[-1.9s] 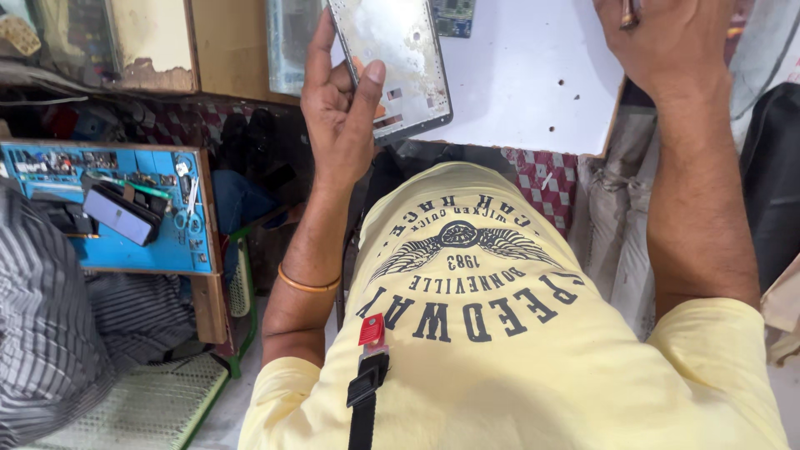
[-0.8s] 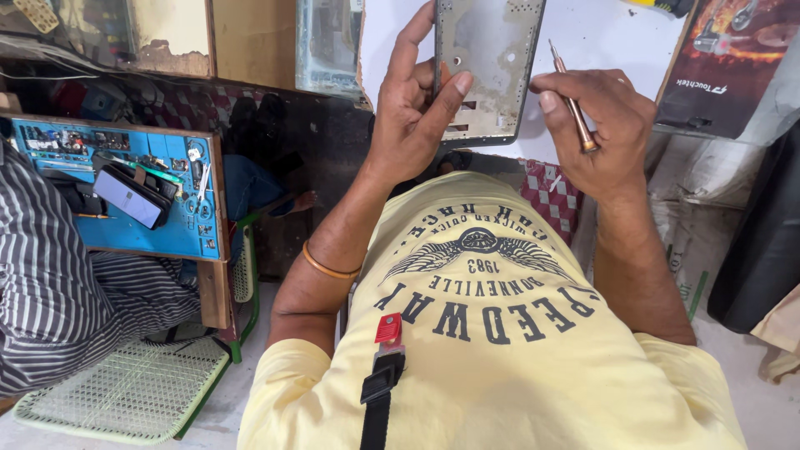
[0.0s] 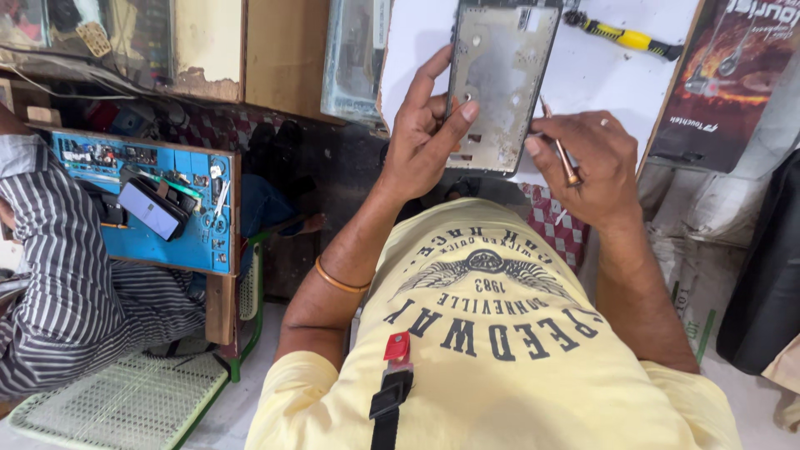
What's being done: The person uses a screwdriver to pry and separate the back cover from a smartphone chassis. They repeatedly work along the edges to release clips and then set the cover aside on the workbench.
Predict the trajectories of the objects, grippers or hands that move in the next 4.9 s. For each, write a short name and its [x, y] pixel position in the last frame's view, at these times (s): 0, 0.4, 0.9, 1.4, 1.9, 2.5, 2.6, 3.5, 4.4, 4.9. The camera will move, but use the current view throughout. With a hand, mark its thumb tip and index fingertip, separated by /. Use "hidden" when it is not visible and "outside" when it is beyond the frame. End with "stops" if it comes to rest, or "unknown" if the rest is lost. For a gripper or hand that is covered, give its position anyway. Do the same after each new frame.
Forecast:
smartphone chassis with exposed metal plate: [500, 82] [500, 82] [502, 79] [528, 55] [536, 53] [542, 49] [543, 49] [536, 51] [537, 42] [501, 41]
copper precision screwdriver: [559, 143] [557, 139] [555, 136] [574, 138] [580, 140] [583, 139] [584, 139] [577, 139] [577, 135] [549, 111]
left hand: [470, 110]/[450, 48] [471, 108]/[452, 43] [487, 123]/[452, 42] [500, 168]/[465, 50] [503, 171]/[468, 49] [500, 168]/[468, 55] [500, 167]/[471, 55] [499, 168]/[470, 51] [501, 160]/[468, 42] [496, 146]/[449, 36]
right hand: [526, 141]/[537, 129] [504, 189]/[538, 125] [503, 181]/[541, 118] [517, 170]/[554, 120] [518, 166]/[555, 123] [523, 161]/[558, 121] [523, 161]/[558, 121] [521, 164]/[556, 112] [524, 157]/[554, 111] [500, 166]/[544, 105]

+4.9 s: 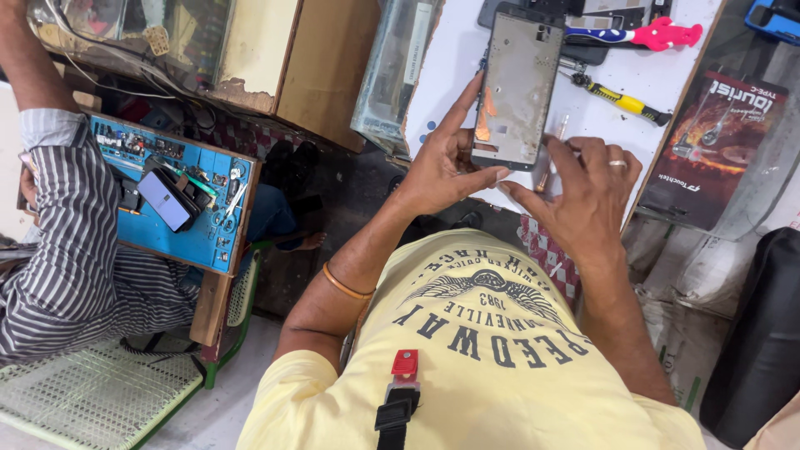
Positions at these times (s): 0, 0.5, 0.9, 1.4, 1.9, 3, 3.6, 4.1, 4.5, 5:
smartphone chassis with exposed metal plate: [518, 87] [517, 91] [490, 100] stops
copper precision screwdriver: [552, 155] [522, 160] stops
black smartphone with pink wallpaper: hidden hidden hidden hidden hidden hidden hidden [693, 288] [740, 301] [742, 294]
left hand: [504, 172]/[476, 74] [509, 156]/[490, 79] [491, 172]/[479, 109] [444, 150]/[439, 127] [445, 162]/[439, 142] [452, 142]/[449, 127] [453, 143]/[450, 127] [440, 151]/[430, 133] [388, 241]/[389, 233] [377, 268]/[377, 268]
right hand: [505, 193]/[549, 145] [759, 238]/[761, 232] [669, 212]/[674, 201] [631, 215]/[642, 204] [642, 187]/[638, 172] [640, 128]/[643, 112] [646, 158]/[651, 143] [696, 308]/[709, 286] [759, 337]/[722, 290] [772, 334]/[726, 284]

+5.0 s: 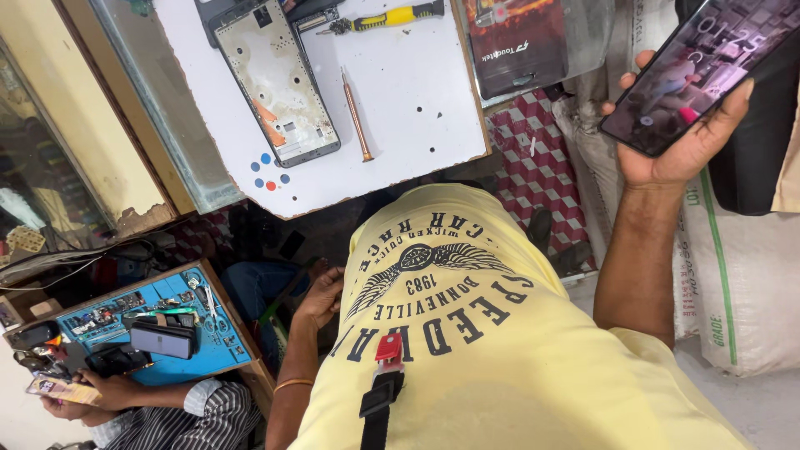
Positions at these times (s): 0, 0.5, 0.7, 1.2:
black smartphone with pink wallpaper: [698, 69] [692, 71] [684, 69] [607, 51]
left hand: [354, 271]/[356, 270] [349, 259]/[346, 251] [343, 243]/[334, 234] [278, 224]/[261, 200]
right hand: [753, 93]/[674, 69] [744, 89]/[670, 61] [730, 83]/[660, 61] [618, 71]/[602, 53]

